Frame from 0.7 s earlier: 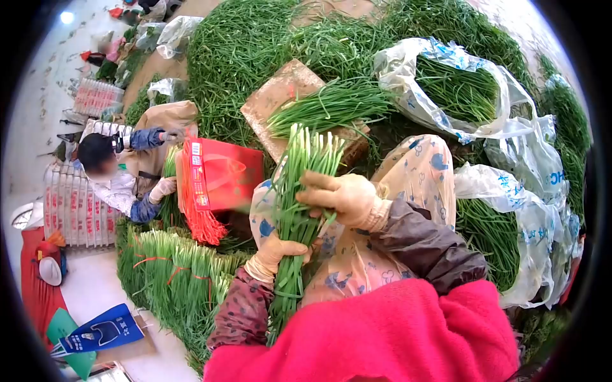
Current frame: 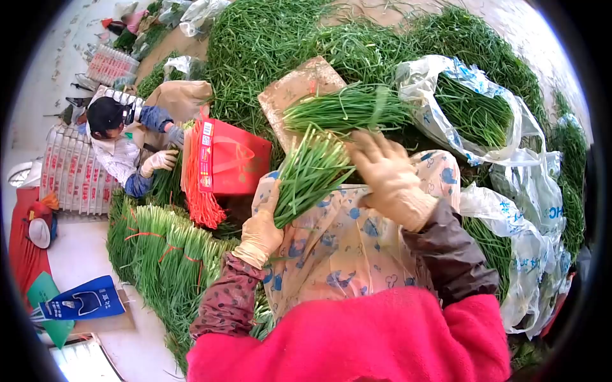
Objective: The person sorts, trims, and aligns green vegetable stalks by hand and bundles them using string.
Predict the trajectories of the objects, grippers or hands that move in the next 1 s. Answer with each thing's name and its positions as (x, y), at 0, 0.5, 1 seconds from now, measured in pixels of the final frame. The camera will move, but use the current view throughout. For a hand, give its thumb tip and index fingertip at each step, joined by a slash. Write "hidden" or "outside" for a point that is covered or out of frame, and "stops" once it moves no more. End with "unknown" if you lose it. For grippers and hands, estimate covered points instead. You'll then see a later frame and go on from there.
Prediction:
bunch of green stalks: (306, 179) (317, 206) (309, 208)
left hand: (282, 226)/(274, 181) (290, 236)/(283, 192) (280, 240)/(275, 207)
right hand: (366, 193)/(352, 148) (327, 190)/(323, 180) (418, 133)/(430, 126)

